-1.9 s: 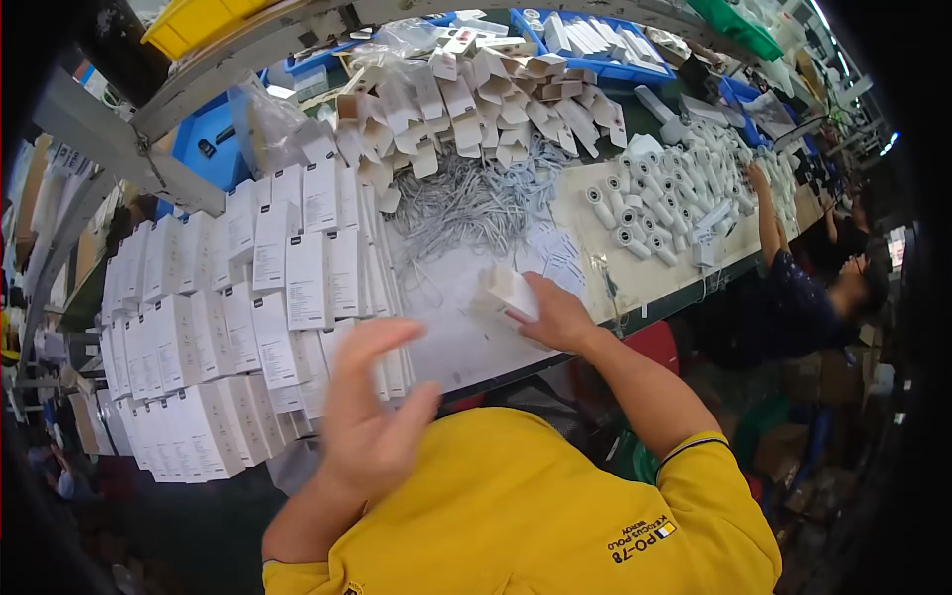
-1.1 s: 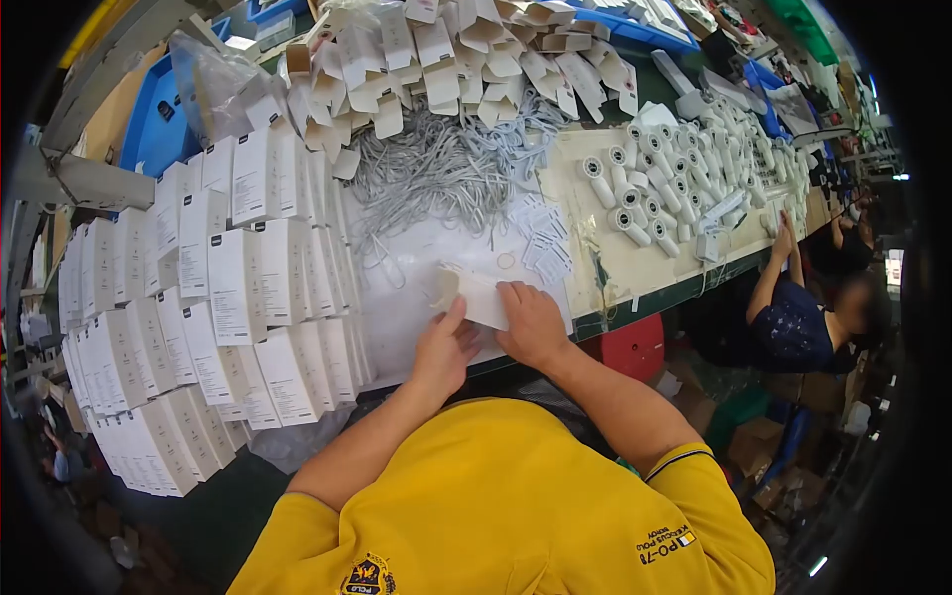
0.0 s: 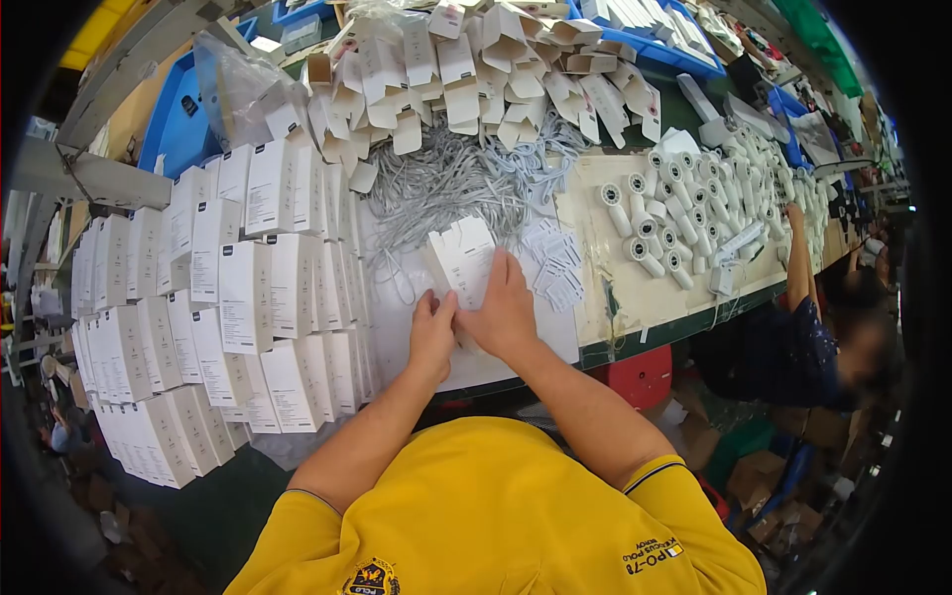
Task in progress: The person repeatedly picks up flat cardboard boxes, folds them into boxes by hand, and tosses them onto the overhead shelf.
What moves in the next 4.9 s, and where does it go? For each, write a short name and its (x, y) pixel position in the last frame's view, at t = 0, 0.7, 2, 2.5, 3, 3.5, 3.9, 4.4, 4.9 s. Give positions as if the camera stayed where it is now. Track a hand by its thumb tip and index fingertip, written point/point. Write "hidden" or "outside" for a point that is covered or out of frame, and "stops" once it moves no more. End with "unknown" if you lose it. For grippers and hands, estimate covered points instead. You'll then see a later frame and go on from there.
white cardboard box: hidden (452, 274) (497, 316) (530, 375) (559, 426) (544, 454) (539, 442) (535, 435) (483, 394)
left hand: (448, 296)/(443, 294) (450, 323)/(452, 316) (497, 339)/(457, 281) (531, 388)/(520, 344) (546, 421)/(560, 424) (540, 443)/(560, 450) (530, 433)/(544, 438) (532, 430)/(543, 426) (502, 410)/(479, 370)
right hand: (461, 303)/(496, 254) (475, 317)/(477, 257) (489, 362)/(501, 296) (524, 398)/(539, 356) (570, 433)/(567, 419) (557, 456)/(561, 446) (546, 446)/(545, 438) (543, 431)/(543, 426) (510, 401)/(511, 374)

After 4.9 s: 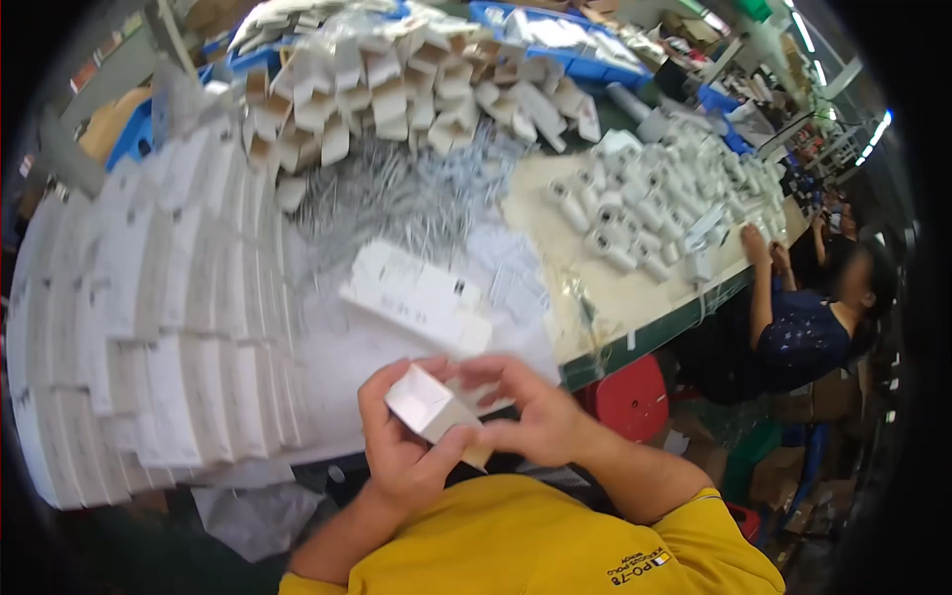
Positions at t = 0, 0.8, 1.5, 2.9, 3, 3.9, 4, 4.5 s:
white cardboard box: (434, 411) (592, 58) hidden hidden hidden hidden hidden hidden
white cardboard box: hidden (418, 290) (394, 282) (366, 279) (375, 274) (427, 274) (423, 276) (402, 299)
left hand: (467, 433)/(421, 367) (424, 406)/(409, 391) (344, 416)/(344, 390) (376, 323)/(307, 209) (386, 327)/(316, 201) (403, 340)/(406, 242) (405, 351)/(399, 236) (419, 368)/(407, 243)
right hand: (477, 419)/(472, 381) (593, 85)/(593, 100) (410, 338)/(426, 262) (374, 386)/(393, 267) (367, 382)/(393, 253) (435, 284)/(425, 251) (441, 290)/(434, 261) (439, 280)/(436, 244)

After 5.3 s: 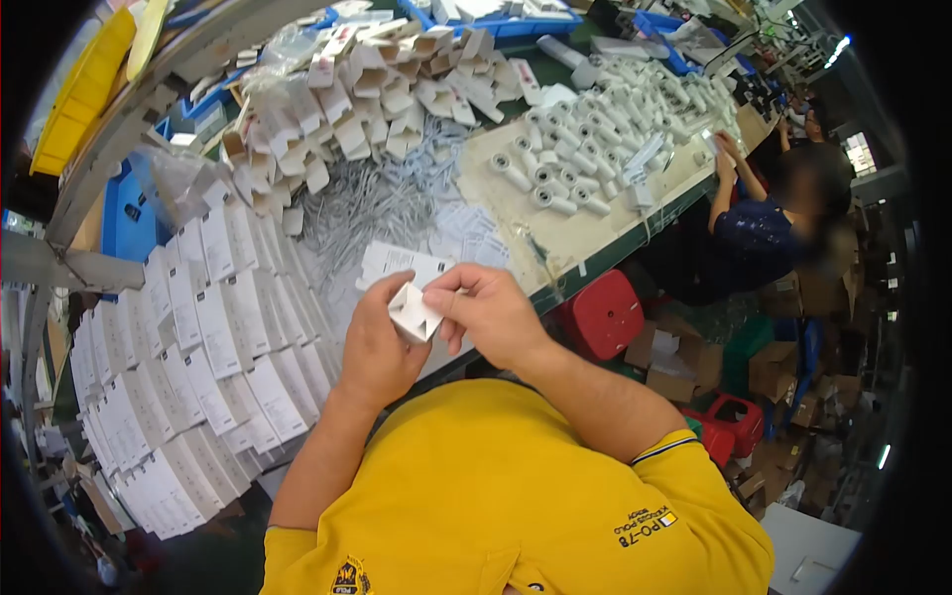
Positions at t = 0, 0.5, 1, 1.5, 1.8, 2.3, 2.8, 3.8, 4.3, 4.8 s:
white cardboard box: (416, 312) (416, 316) (404, 328) (421, 296) (431, 306) (454, 48) hidden hidden hidden hidden
white cardboard box: hidden hidden (408, 270) (408, 270) (408, 270) (408, 270) (408, 270) (394, 319) (420, 306) (407, 299)
left hand: (421, 337)/(407, 281) (431, 336)/(410, 284) (393, 312)/(386, 280) (379, 300)/(370, 277) (389, 310)/(378, 283) (417, 326)/(406, 302) (413, 348)/(408, 329) (406, 340)/(370, 269) (419, 333)/(387, 274) (415, 325)/(405, 288)
right hand: (427, 307)/(428, 304) (433, 309)/(434, 311) (424, 374)/(415, 320) (432, 333)/(431, 284) (449, 330)/(440, 284) (452, 73)/(483, 55) (411, 300)/(416, 250) (416, 368)/(403, 305) (416, 360)/(411, 295) (430, 309)/(418, 272)

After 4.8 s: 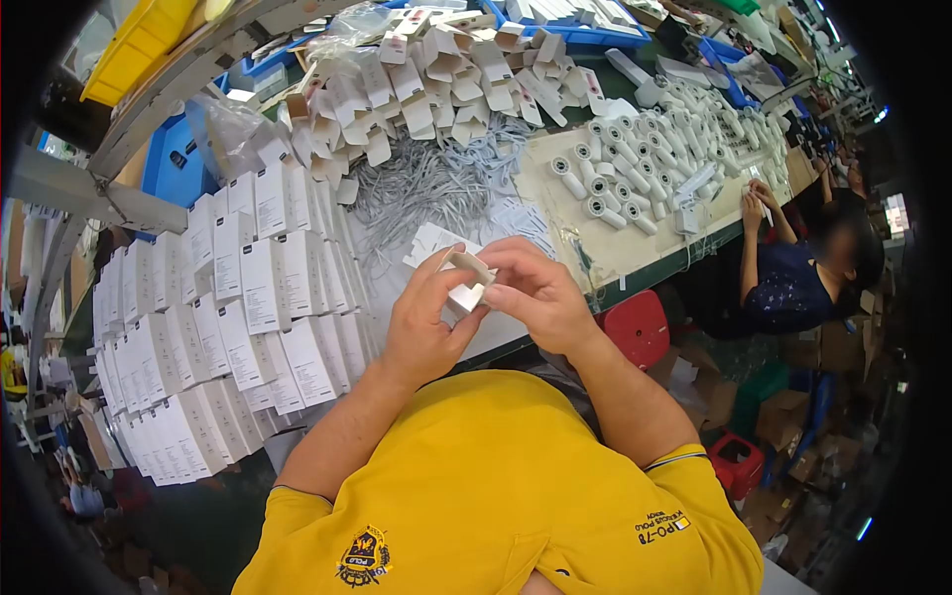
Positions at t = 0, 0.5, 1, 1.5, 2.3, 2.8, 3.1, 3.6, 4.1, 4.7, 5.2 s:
white cardboard box: (467, 283) (471, 295) (463, 297) (463, 293) (468, 295) (469, 300) (469, 300) (469, 303) (518, 114) hidden hidden
white cardboard box: hidden hidden hidden hidden hidden hidden hidden (461, 254) (461, 254) (443, 246) (421, 273)
left hand: (472, 309)/(471, 271) (466, 316)/(468, 271) (464, 319)/(455, 267) (463, 317)/(457, 264) (469, 320)/(464, 266) (470, 329)/(464, 271) (476, 329)/(466, 271) (457, 299)/(436, 263) (437, 291)/(431, 274) (430, 314)/(429, 306) (434, 322)/(425, 300)
right hand: (492, 296)/(486, 258) (485, 289)/(481, 278) (473, 302)/(474, 289) (470, 294)/(478, 281) (474, 295)/(482, 291) (479, 303)/(482, 297) (485, 299)/(486, 296) (477, 351)/(479, 297) (513, 146)/(531, 123) (461, 277)/(469, 227) (455, 309)/(461, 254)

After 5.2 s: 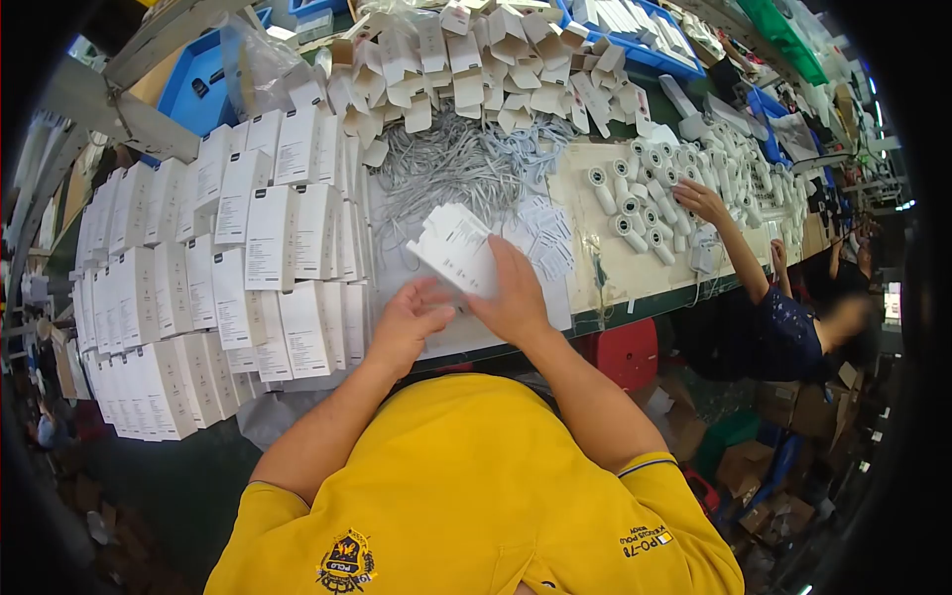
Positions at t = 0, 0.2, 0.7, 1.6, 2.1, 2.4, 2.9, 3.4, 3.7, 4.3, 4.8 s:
white cardboard box: (455, 259) (444, 311) (480, 298) (498, 299) (522, 309) (533, 318) (522, 323) (526, 322) (522, 316) (530, 323) (561, 340)
left hand: (451, 312)/(443, 286) (455, 326)/(446, 268) (484, 320)/(448, 242) (496, 317)/(488, 265) (485, 314)/(501, 270) (491, 332)/(520, 277) (489, 332)/(506, 278) (483, 323)/(503, 273) (478, 321)/(496, 272) (485, 331)/(498, 273) (499, 283)/(501, 243)
right hand: (471, 301)/(490, 245) (466, 353)/(473, 285) (476, 347)/(490, 277) (504, 316)/(509, 268) (519, 289)/(511, 283) (525, 297)/(523, 287) (528, 305)/(520, 299) (514, 310)/(513, 296) (505, 305)/(508, 290) (511, 310)/(510, 303) (501, 365)/(506, 310)

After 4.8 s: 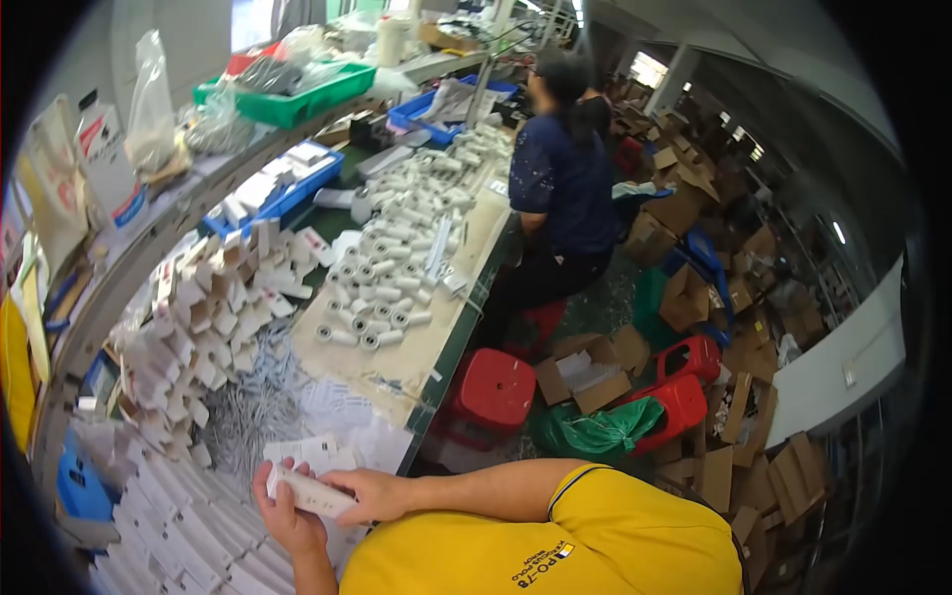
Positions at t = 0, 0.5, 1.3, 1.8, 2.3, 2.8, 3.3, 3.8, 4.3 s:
white cardboard box: (312, 494) (318, 471) hidden hidden hidden hidden hidden hidden hidden
white cardboard box: (312, 454) (312, 454) (312, 454) (312, 454) (312, 454) (304, 434) (308, 471) (297, 469) (288, 479)
left hand: (288, 485)/(272, 462) (295, 478)/(280, 461) (407, 484)/(412, 489) (484, 507)/(489, 500) (494, 521)/(496, 508) (491, 522)/(476, 528) (321, 488)/(292, 453) (313, 488)/(254, 453) (311, 495)/(268, 467)
right hand: (346, 520)/(320, 489) (341, 490)/(323, 455) (272, 348)/(269, 322) (326, 475)/(309, 434) (328, 473)/(306, 438) (331, 463)/(318, 415) (341, 506)/(310, 467) (318, 512)/(294, 464) (313, 502)/(285, 465)

